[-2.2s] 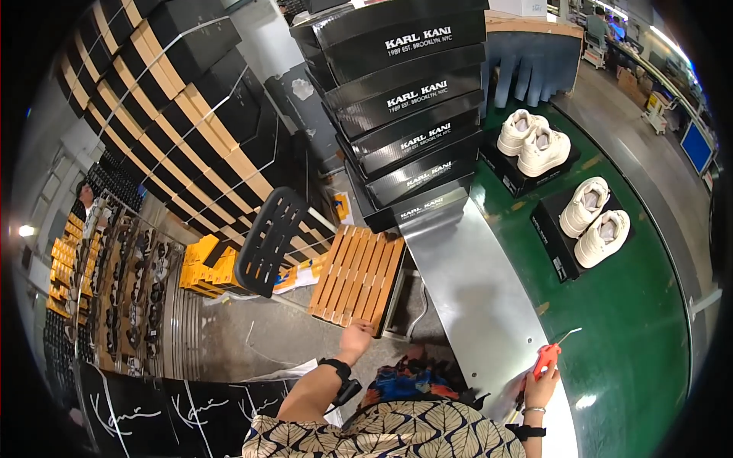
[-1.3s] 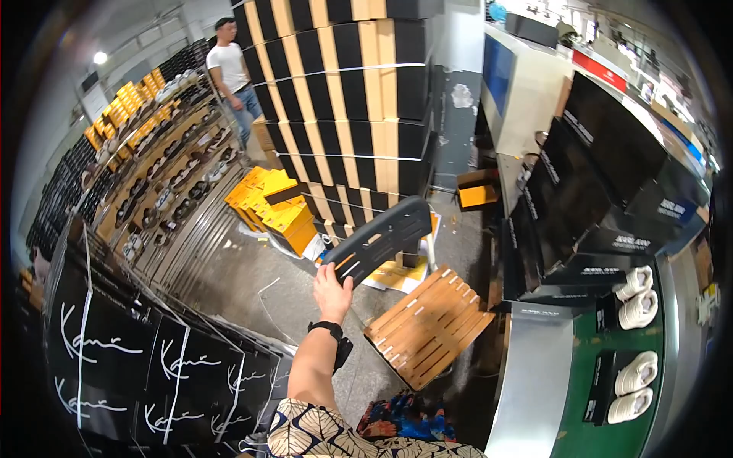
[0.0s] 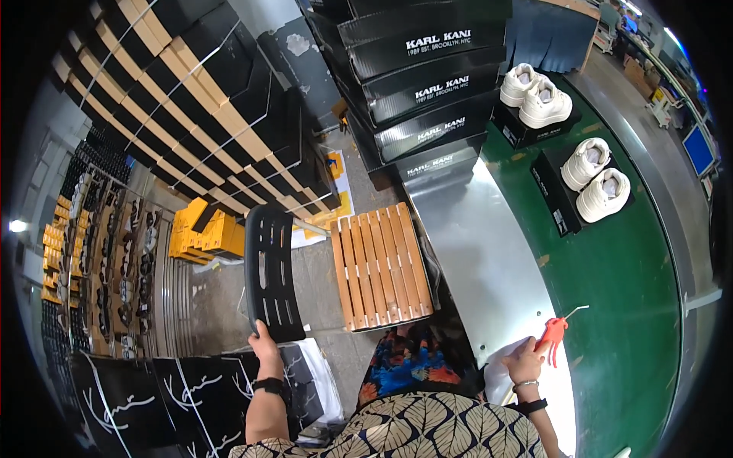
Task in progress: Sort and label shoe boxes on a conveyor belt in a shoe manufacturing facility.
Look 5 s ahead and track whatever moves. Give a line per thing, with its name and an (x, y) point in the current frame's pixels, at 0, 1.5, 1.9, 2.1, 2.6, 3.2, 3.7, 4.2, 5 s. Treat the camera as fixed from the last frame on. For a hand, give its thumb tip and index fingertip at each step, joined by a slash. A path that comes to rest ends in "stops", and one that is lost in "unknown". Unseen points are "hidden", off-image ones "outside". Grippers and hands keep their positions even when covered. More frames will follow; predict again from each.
chair with wooden slat seat and black backrest: (355, 273) (345, 304) (361, 317) (376, 310) hidden hidden hidden hidden hidden
red air blow gun: (552, 334) (544, 334) (543, 338) (536, 336) (549, 348) (549, 350) (559, 347) stops
left hand: (258, 319)/(262, 330) (251, 345)/(243, 349) (273, 368)/(254, 364) (313, 289)/(297, 267) (506, 293)/(519, 281) (498, 298)/(516, 290) (509, 294)/(525, 285) (534, 281)/(534, 276) (530, 288)/(531, 285)
right hand: (503, 364)/(536, 337) (495, 364)/(528, 342) (494, 368)/(526, 347) (508, 358)/(515, 349) (529, 362)/(544, 359) (532, 365)/(542, 363) (538, 360)/(550, 359) (538, 356)/(549, 356) (536, 363)/(545, 362)

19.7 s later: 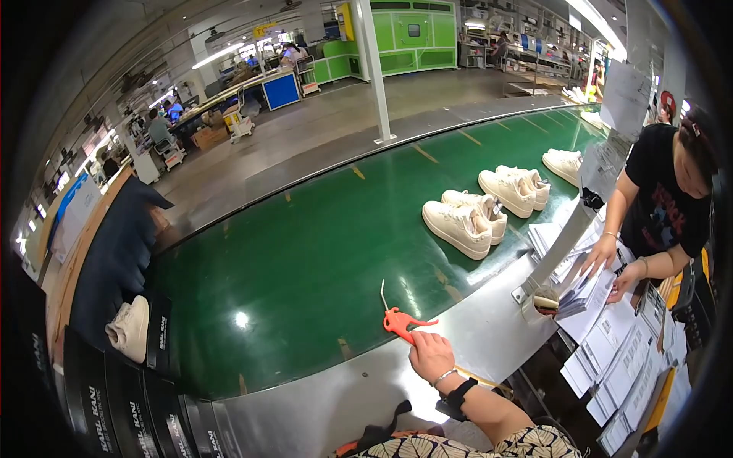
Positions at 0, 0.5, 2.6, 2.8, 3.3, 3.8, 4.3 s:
red air blow gun: (400, 324) (400, 323) (428, 315) stops
black Karl Kani shoe box: hidden (127, 194) (334, 264) (324, 280) (312, 302) (302, 296) (299, 298)
barcode label sticker: hidden hidden (484, 214) (425, 185) (332, 266) (341, 286) (359, 300)
right hand: (416, 346)/(415, 335) (416, 345)/(414, 335) (492, 217)/(497, 210) (423, 217)/(427, 195) (349, 321)/(329, 294) (361, 276)/(358, 264) (368, 280)/(371, 264)

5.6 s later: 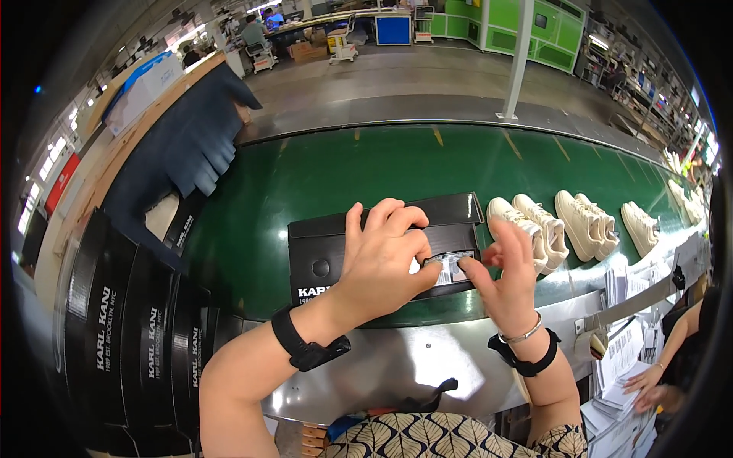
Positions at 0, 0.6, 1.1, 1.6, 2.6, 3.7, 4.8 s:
black Karl Kani shoe box: (384, 254) (377, 250) (391, 281) (374, 313) (402, 234) (398, 195) (398, 195)
barcode label sticker: (450, 269) (439, 263) (424, 305) (427, 304) (431, 303) hidden hidden
cream sneaker (left shoe): (511, 226) (511, 226) (505, 238) (499, 241) (493, 241) (359, 254) (452, 351)
cream sneaker (right shoe): (543, 229) (543, 229) (538, 229) (531, 226) (525, 221) (404, 238) (404, 238)
left hand: (431, 268)/(413, 263) (395, 229)/(390, 200) (393, 291)/(384, 252) (360, 404)/(356, 400) (406, 309)/(418, 284) (357, 297)/(336, 266) (438, 390)/(442, 346)
right hand: (466, 263)/(485, 226) (375, 331)/(375, 275) (505, 287)/(517, 259) (522, 277)/(519, 258) (521, 268)/(517, 262) (433, 311)/(438, 279) (461, 368)/(474, 343)

